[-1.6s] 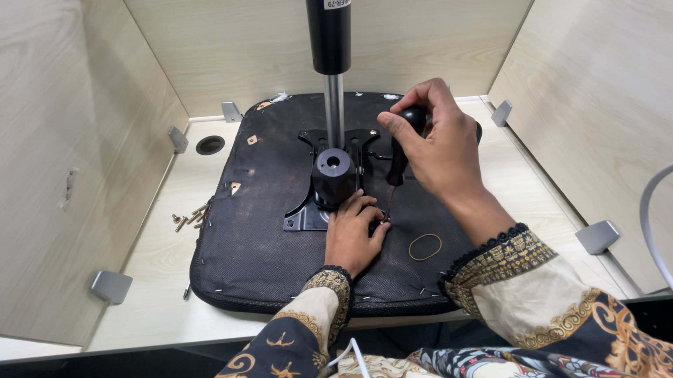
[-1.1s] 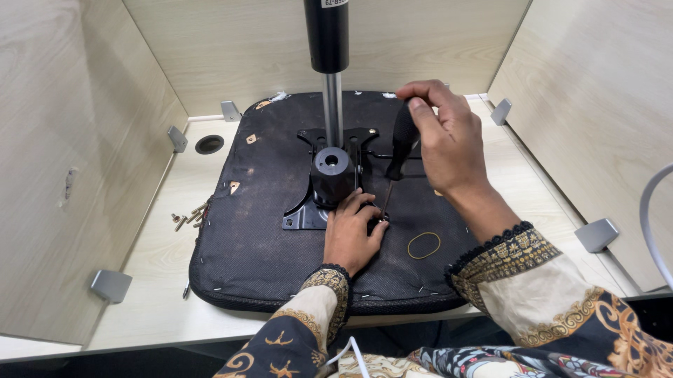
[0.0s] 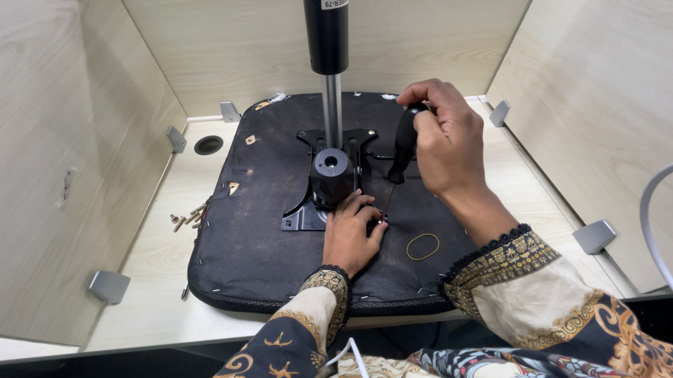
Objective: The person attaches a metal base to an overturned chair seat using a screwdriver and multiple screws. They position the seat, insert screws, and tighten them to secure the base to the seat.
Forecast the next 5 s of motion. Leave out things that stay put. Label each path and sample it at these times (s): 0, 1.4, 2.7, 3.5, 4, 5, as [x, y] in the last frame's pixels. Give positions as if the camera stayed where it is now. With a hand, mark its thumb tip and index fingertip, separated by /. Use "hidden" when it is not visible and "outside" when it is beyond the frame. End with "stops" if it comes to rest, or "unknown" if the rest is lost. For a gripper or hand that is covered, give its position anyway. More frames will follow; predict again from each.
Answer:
right hand: [421, 109]/[403, 101] [408, 115]/[406, 105] [422, 110]/[423, 92] [411, 114]/[405, 89] [409, 118]/[399, 103] [390, 117]/[398, 116]

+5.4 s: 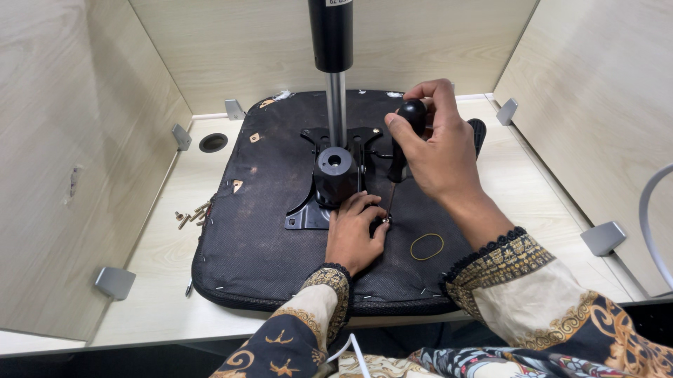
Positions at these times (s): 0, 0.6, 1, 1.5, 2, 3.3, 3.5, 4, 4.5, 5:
black-handled screwdriver: [401, 153] [408, 148] [451, 137] [383, 180] stops
right hand: [390, 117]/[409, 99] [396, 133]/[420, 83] [461, 128]/[510, 127] [388, 207]/[412, 193] [386, 205]/[404, 193] [387, 206]/[405, 193] [388, 206]/[406, 193] [389, 204]/[404, 198] stops

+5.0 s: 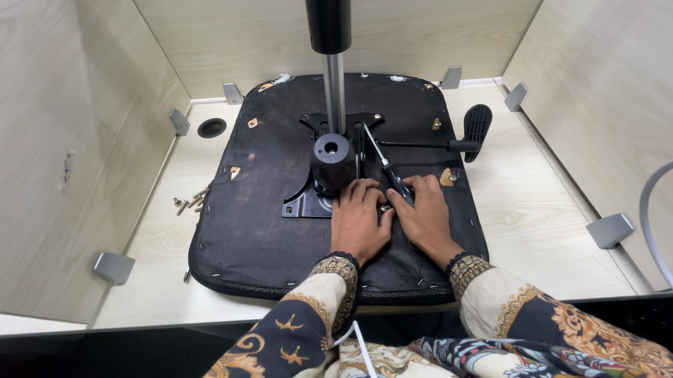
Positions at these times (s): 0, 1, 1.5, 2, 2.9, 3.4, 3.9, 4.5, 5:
right hand: [390, 192]/[404, 187] [389, 192]/[403, 187] [389, 194]/[405, 185] [389, 195]/[405, 185] [388, 194]/[405, 185] [388, 194]/[405, 185] [388, 195]/[403, 184] [380, 208]/[392, 204] [380, 211]/[390, 207]

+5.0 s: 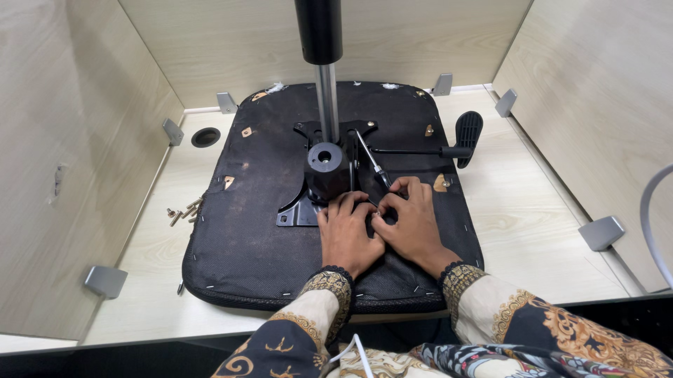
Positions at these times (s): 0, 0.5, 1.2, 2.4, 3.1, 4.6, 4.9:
left hand: [376, 230]/[373, 212] [368, 227]/[366, 199] [374, 228]/[368, 199] [381, 227]/[365, 192] [380, 229]/[365, 190] [380, 227]/[361, 185] [379, 229]/[360, 185]
right hand: [376, 220]/[385, 215] [369, 219]/[387, 215] [373, 218]/[387, 218] [381, 218]/[378, 215] [375, 218]/[372, 212] [374, 218]/[373, 197] [382, 219]/[369, 209]

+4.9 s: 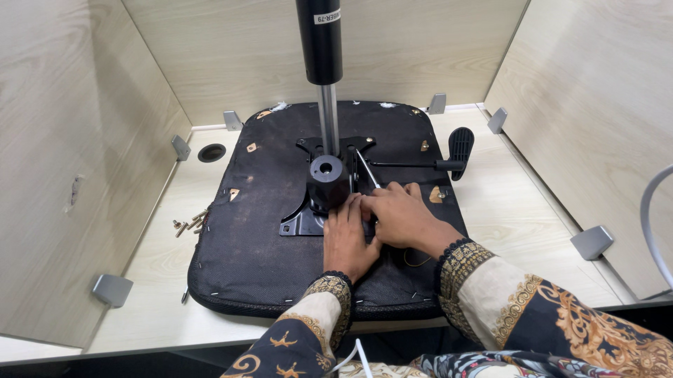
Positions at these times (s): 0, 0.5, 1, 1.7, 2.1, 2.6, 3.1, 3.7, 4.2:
left hand: [378, 237]/[360, 195] [379, 236]/[359, 196] [378, 236]/[358, 195] [377, 236]/[358, 197] [377, 236]/[358, 198] [378, 236]/[359, 198] [376, 237]/[361, 203] [370, 237]/[356, 209] [371, 238]/[348, 207]
right hand: [381, 227]/[369, 219] [376, 230]/[378, 219] [372, 224]/[373, 209] [377, 231]/[371, 212] [379, 235]/[370, 213] [374, 226]/[372, 208] [379, 229]/[374, 227] [366, 232]/[370, 214] [374, 230]/[371, 225]

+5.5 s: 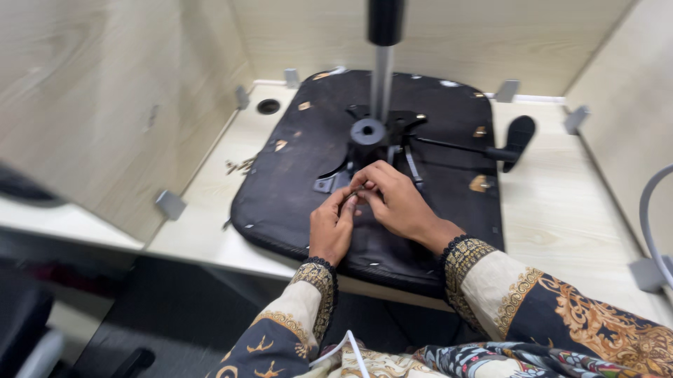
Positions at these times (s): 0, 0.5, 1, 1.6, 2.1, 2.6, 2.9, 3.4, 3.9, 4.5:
black-handled screwdriver: [417, 182] [417, 182] [417, 182] [417, 182] [417, 182] [443, 180] [459, 173] [534, 89] [511, 48] [492, 54]
brass screw: [356, 192] [246, 175] [219, 171] hidden hidden hidden hidden hidden hidden hidden
left hand: [353, 198]/[357, 188] [246, 182]/[248, 172] [216, 177]/[216, 170] [223, 167]/[225, 166] [308, 141]/[307, 136] [414, 172]/[402, 159] [431, 182]/[414, 154] [443, 126]/[418, 102] [424, 134]/[410, 106] [418, 127]/[409, 104]
right hand: [367, 194]/[357, 185] [250, 175]/[247, 169] [224, 167]/[222, 168] [236, 164]/[236, 161] [307, 154]/[307, 148] [432, 203]/[461, 187] [459, 187]/[482, 170] [532, 79]/[565, 54] [507, 49]/[527, 16] [479, 53]/[500, 23]

